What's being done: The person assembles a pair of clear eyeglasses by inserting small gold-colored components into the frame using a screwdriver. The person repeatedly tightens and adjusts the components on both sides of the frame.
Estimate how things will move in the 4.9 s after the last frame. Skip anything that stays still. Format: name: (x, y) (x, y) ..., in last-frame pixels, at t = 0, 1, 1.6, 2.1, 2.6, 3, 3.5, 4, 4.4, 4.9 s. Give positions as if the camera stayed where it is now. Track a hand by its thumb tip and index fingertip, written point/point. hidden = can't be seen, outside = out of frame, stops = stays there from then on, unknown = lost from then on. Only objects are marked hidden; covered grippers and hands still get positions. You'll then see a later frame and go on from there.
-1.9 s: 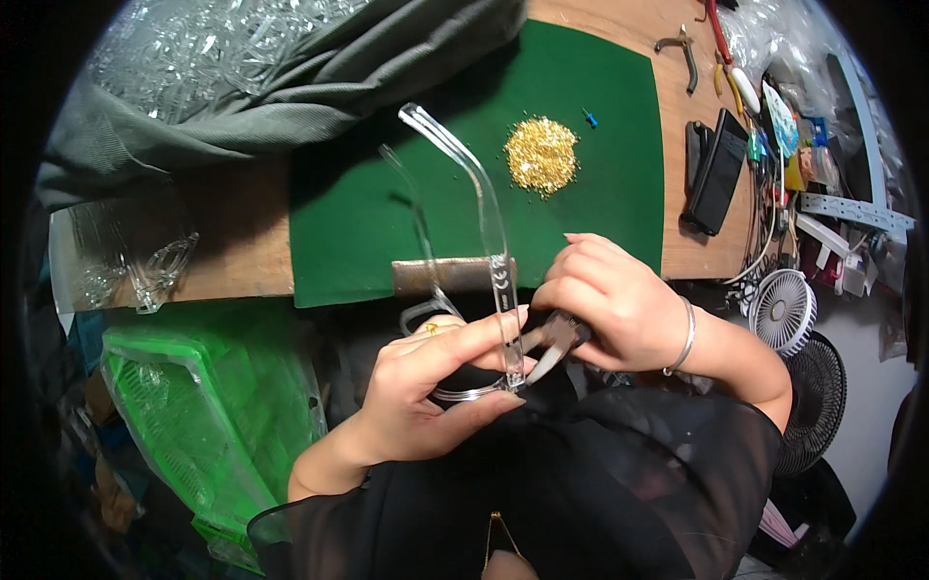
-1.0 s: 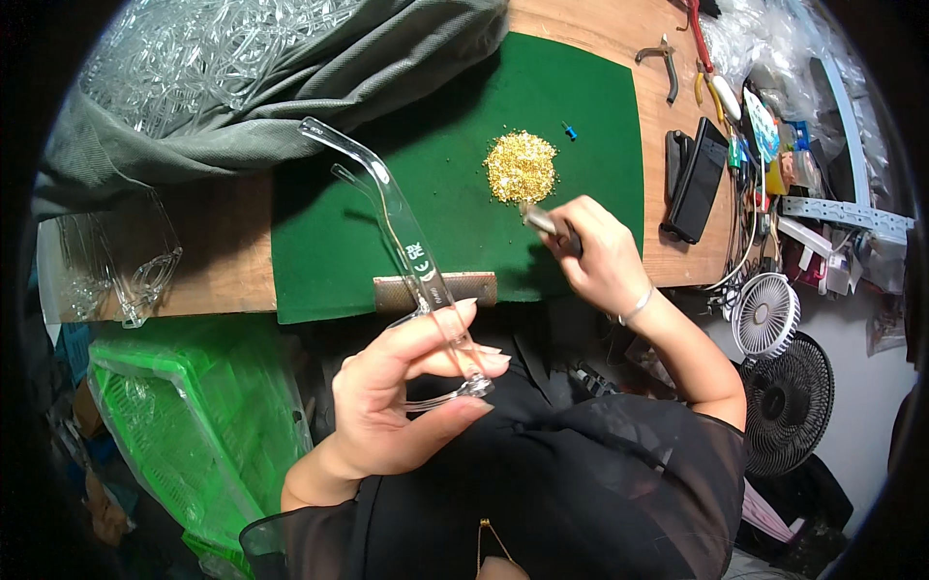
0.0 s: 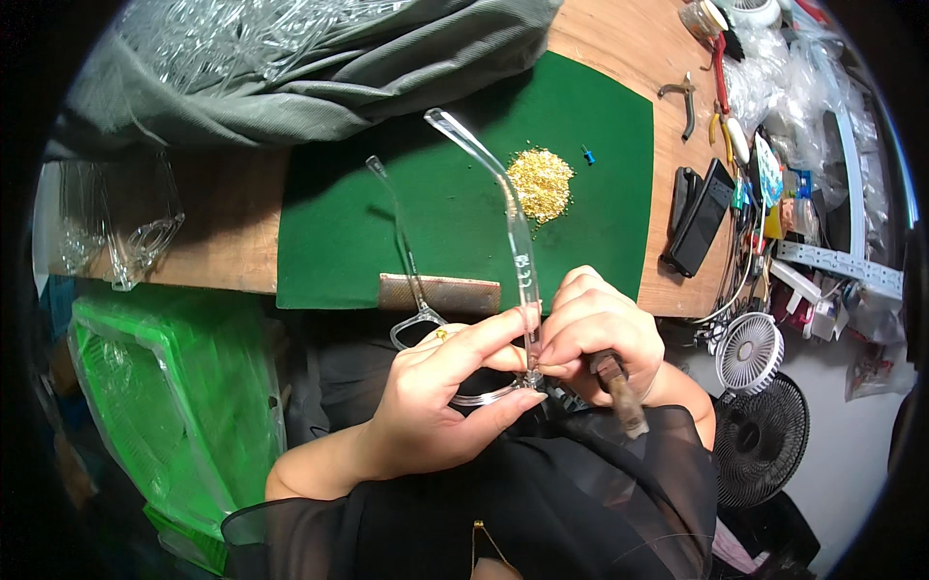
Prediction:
clear eyeglass frame: (462, 341) (457, 351) (459, 356) (458, 354) (447, 353) (432, 347) (435, 346) (446, 353) (437, 343) (464, 361)
dark-handled metal pliers: (615, 384) (624, 400) (618, 393) (563, 366) (546, 394) (551, 404) (539, 393) (531, 385) (519, 378) (539, 300)
left hand: (528, 398)/(529, 310) (520, 410)/(528, 319) (522, 415)/(532, 324) (505, 428)/(514, 338) (503, 432)/(525, 367) (501, 409)/(544, 375) (492, 419)/(530, 373) (492, 424)/(514, 345) (479, 412)/(502, 331) (374, 391)/(449, 265)
right hand: (537, 368)/(546, 353) (533, 396)/(536, 369) (529, 398)/(537, 376) (551, 372)/(548, 349) (548, 379)/(538, 355) (550, 370)/(550, 353) (545, 375)/(537, 347) (537, 380)/(532, 348) (524, 385)/(536, 359) (529, 312)/(530, 296)

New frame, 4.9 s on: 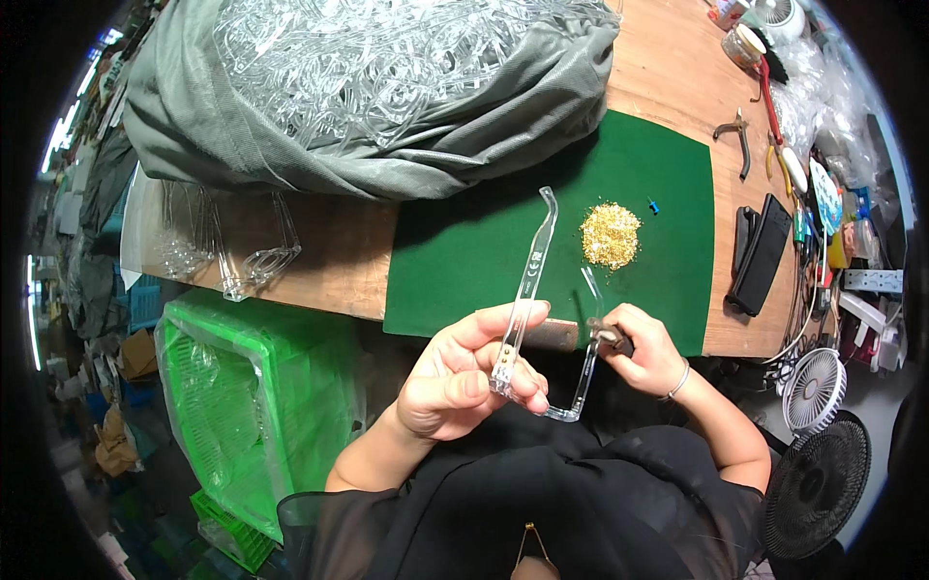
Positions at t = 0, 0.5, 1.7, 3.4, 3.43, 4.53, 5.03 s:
clear eyeglass frame: (537, 370) (281, 372) hidden hidden hidden hidden hidden
clear eyeglass frame: (266, 258) (266, 258) (283, 231) (517, 320) (517, 321) (543, 332) (541, 334)
dark-handled metal pliers: (613, 338) (636, 331) (626, 303) (616, 279) (616, 277) (674, 396) (677, 395)
left hand: (466, 383)/(531, 298) (186, 396)/(214, 305) (282, 248)/(257, 231) (557, 376)/(544, 295) (562, 381)/(546, 296) (596, 431)/(597, 326) (596, 437)/(597, 331)
right hand: (604, 349)/(605, 334) (616, 344)/(617, 329) (602, 320)/(608, 313) (610, 293)/(621, 283) (609, 293)/(620, 282) (604, 393)/(609, 377) (599, 399)/(607, 382)

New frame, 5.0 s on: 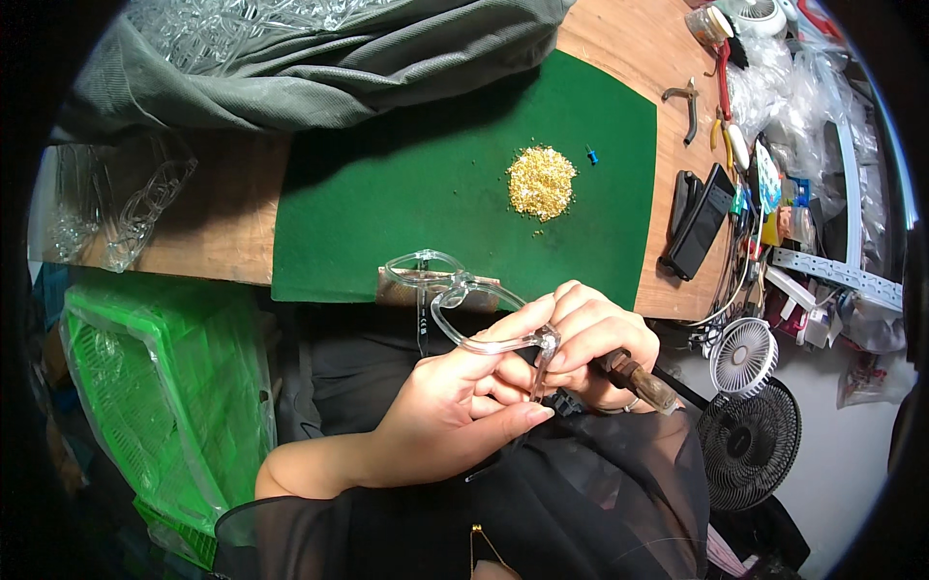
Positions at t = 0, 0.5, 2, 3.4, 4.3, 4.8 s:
clear eyeglass frame: (460, 297) (464, 306) (459, 306) (458, 319) (397, 279) (455, 303)
dark-handled metal pliers: (636, 378) (626, 356) (564, 376) (532, 309) (538, 237) (612, 381)
left hand: (537, 422)/(534, 297) (516, 431)/(524, 313) (522, 429)/(533, 317) (506, 411)/(497, 293) (496, 393)/(478, 275) (530, 413)/(515, 290)
right hand: (540, 382)/(551, 362) (572, 368)/(578, 334) (554, 381)/(557, 353) (539, 317)/(535, 284) (535, 250)/(542, 236) (526, 368)/(540, 343)

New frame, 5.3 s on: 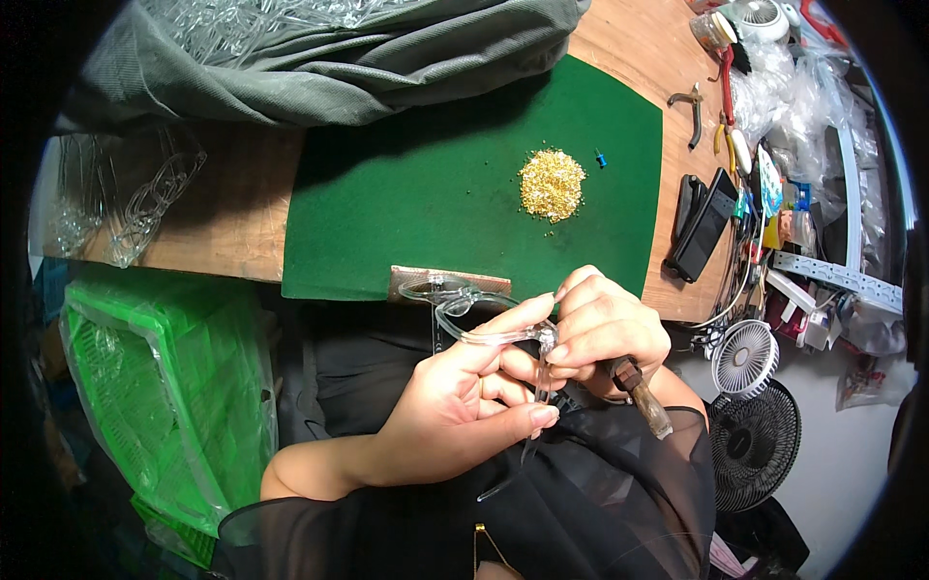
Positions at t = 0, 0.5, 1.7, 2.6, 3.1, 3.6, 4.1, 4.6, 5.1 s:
dark-handled metal pliers: (637, 391) (640, 383) (633, 392) (624, 400) (627, 403) (634, 393) (565, 373) (558, 394) (560, 399)
left hand: (538, 422)/(533, 298) (537, 429)/(539, 307) (530, 432)/(543, 317) (535, 429)/(545, 322) (535, 430)/(544, 325) (529, 436)/(538, 322) (524, 432)/(530, 327) (525, 437)/(550, 350) (517, 430)/(563, 366)
right hand: (548, 376)/(553, 357) (548, 384)/(558, 359) (548, 391)/(558, 371) (542, 390)/(556, 373) (543, 392)/(554, 375) (546, 401)/(558, 373) (556, 380)/(556, 355) (558, 388)/(562, 361) (564, 379)/(573, 362)

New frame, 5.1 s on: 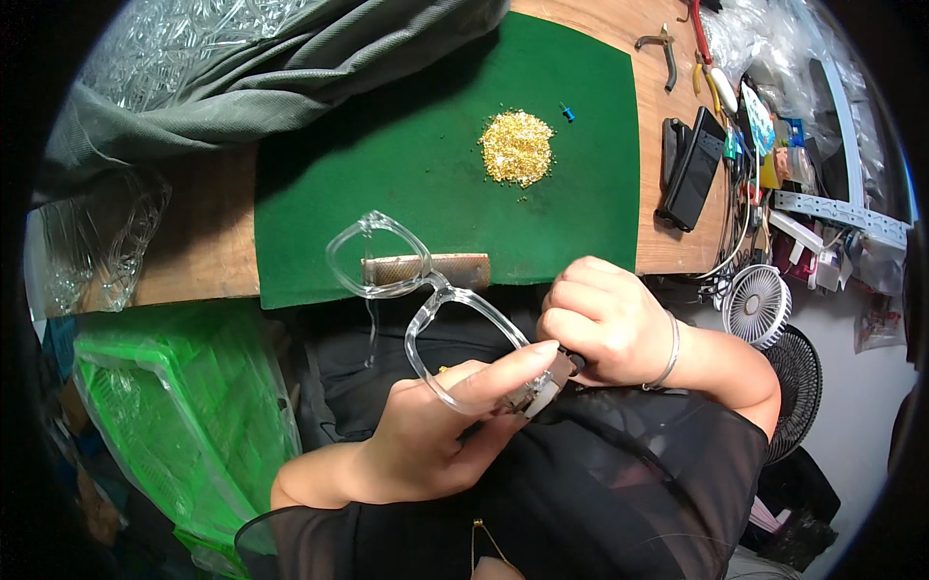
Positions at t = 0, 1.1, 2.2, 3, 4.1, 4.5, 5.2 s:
clear eyeglass frame: (433, 290) (449, 270) (441, 286) (424, 287) (391, 197) (405, 219) (423, 206)
dark-handled metal pliers: (552, 376) (551, 389) (533, 357) (523, 265) (534, 203) (542, 206) (577, 364)
left hand: (507, 414)/(541, 343) (509, 404)/(558, 364) (508, 394)/(517, 312) (478, 358)/(467, 256) (471, 336)/(324, 211) (492, 368)/(350, 229) (503, 345)/(399, 220)
right hand: (555, 353)/(559, 334) (544, 356)/(554, 332) (540, 350)/(537, 319) (538, 269)/(525, 224) (529, 211)/(539, 200) (537, 215)/(543, 201) (516, 335)/(519, 322)

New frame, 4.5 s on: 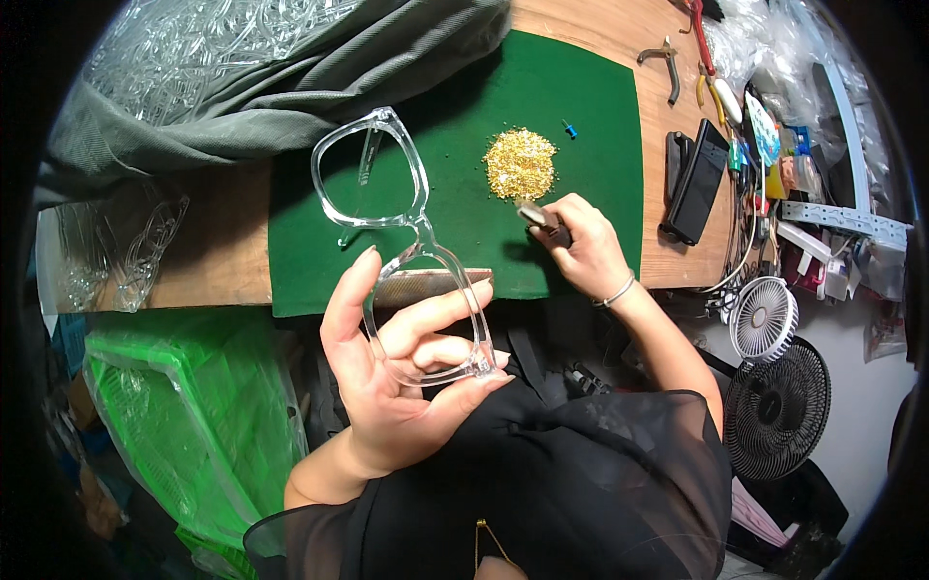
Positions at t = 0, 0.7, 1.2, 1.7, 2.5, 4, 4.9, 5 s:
clear eyeglass frame: (406, 235) (424, 223) (445, 232) (456, 242) (501, 280) (513, 297) (370, 237) (379, 237)
dark-handled metal pliers: (546, 222) (571, 375) (600, 379) (604, 383) (542, 380) (535, 372) (549, 222) (544, 221)
left hand: (489, 378)/(354, 244) (501, 356)/(401, 236) (506, 362)/(409, 238) (515, 377)/(416, 246) (517, 389)/(470, 297) (505, 380)/(479, 314) (457, 372)/(343, 245) (457, 372)/(343, 243)
right hand: (541, 231)/(546, 216) (513, 347)/(515, 334) (515, 369)/(515, 351) (519, 386)/(522, 359) (549, 346)/(538, 326) (541, 347)/(545, 333) (540, 235)/(553, 224) (538, 237)/(552, 226)

